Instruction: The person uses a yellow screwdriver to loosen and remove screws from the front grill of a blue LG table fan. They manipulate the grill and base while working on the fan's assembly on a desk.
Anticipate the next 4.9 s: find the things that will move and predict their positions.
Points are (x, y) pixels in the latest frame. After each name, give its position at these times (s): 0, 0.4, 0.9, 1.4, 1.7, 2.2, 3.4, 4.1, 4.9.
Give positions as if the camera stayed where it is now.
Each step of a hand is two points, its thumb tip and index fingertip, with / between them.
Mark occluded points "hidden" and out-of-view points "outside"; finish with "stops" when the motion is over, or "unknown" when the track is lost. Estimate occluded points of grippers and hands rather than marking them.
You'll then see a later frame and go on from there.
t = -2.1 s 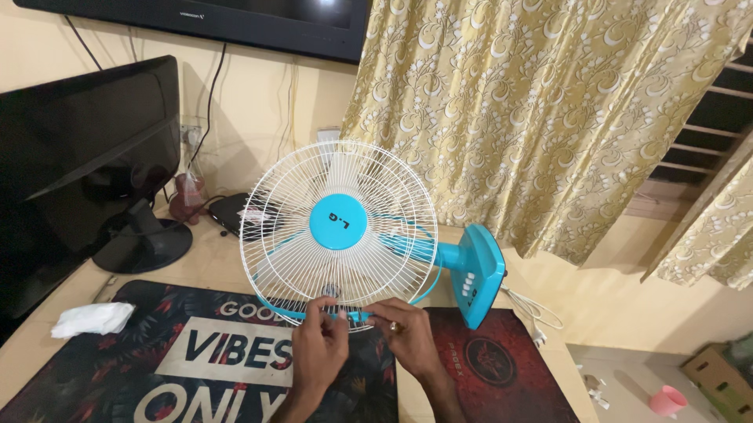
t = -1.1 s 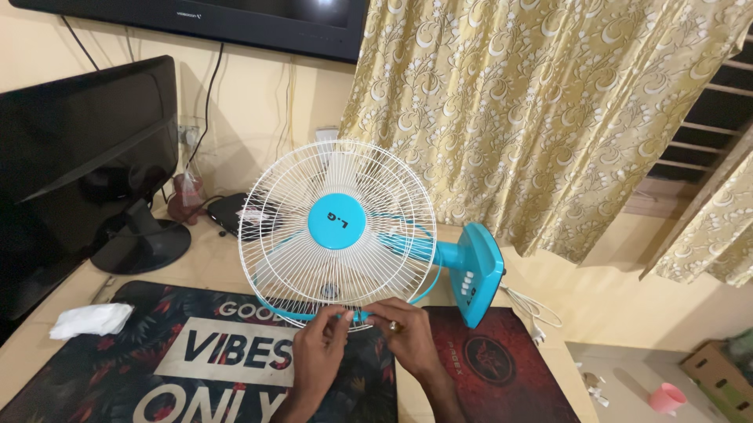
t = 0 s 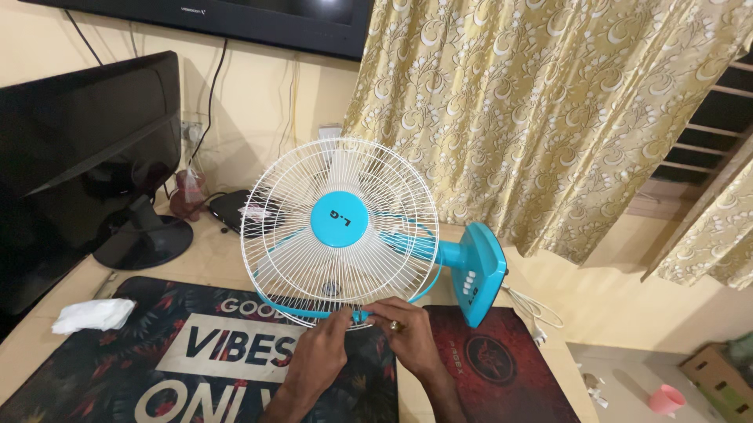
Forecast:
yellow screwdriver: (393, 324) (393, 325) (388, 329) (384, 332) (382, 332) (381, 333) (383, 330) (383, 331) (388, 339)
left hand: (341, 333)/(346, 312) (336, 338)/(346, 312) (348, 323)/(343, 322) (348, 312)/(341, 327) (344, 309)/(352, 334) (341, 310)/(355, 332) (347, 322)/(345, 313) (345, 319)/(347, 308) (343, 327)/(350, 315)
right hand: (371, 322)/(365, 305) (374, 322)/(364, 308) (362, 336)/(357, 312) (363, 325)/(355, 309) (365, 322)/(357, 309) (367, 323)/(356, 310) (364, 321)/(356, 306) (367, 321)/(359, 305) (370, 327)/(363, 314)

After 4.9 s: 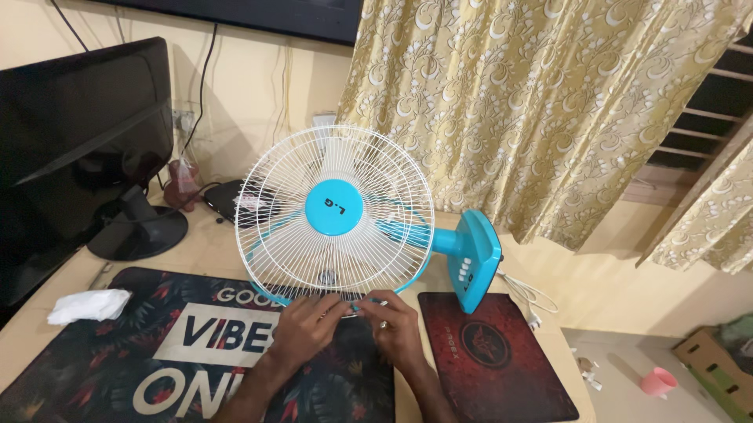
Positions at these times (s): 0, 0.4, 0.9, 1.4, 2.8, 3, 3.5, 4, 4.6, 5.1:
blue plastic grill rim band: (280, 300) (277, 301) (277, 301) (276, 300) (284, 305) (283, 305) (285, 306) (267, 321) (282, 330) (280, 328)
left hand: (337, 313)/(343, 301) (345, 318)/(344, 306) (342, 315)/(341, 305) (344, 313)/(343, 302) (336, 328)/(338, 322) (332, 320)/(334, 314) (327, 317)/(327, 311) (320, 319)/(321, 314) (253, 323)/(253, 315) (240, 302)/(238, 293)

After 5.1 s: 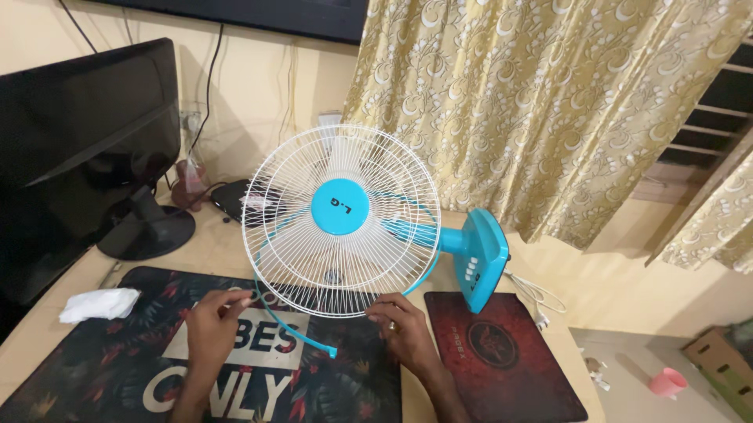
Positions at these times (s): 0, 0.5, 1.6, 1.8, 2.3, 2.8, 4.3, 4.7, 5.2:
yellow screwdriver: (391, 325) (392, 324) (405, 325) (405, 322) (409, 325) (420, 325) (402, 335) (386, 339) (386, 341)
left hand: (249, 302)/(248, 293) (356, 313)/(356, 305) (358, 314)/(360, 310) (358, 314)/(362, 310) (371, 315)/(365, 306) (381, 317)/(378, 299) (372, 325)/(372, 308) (293, 297)/(285, 302) (254, 328)/(253, 323)
right hand: (375, 318)/(369, 312) (373, 319)/(369, 310) (380, 314)/(383, 301) (379, 309)/(379, 302) (379, 316)/(379, 309) (395, 310)/(393, 304) (415, 305)/(408, 305) (399, 300)/(388, 303) (397, 303)/(386, 305)

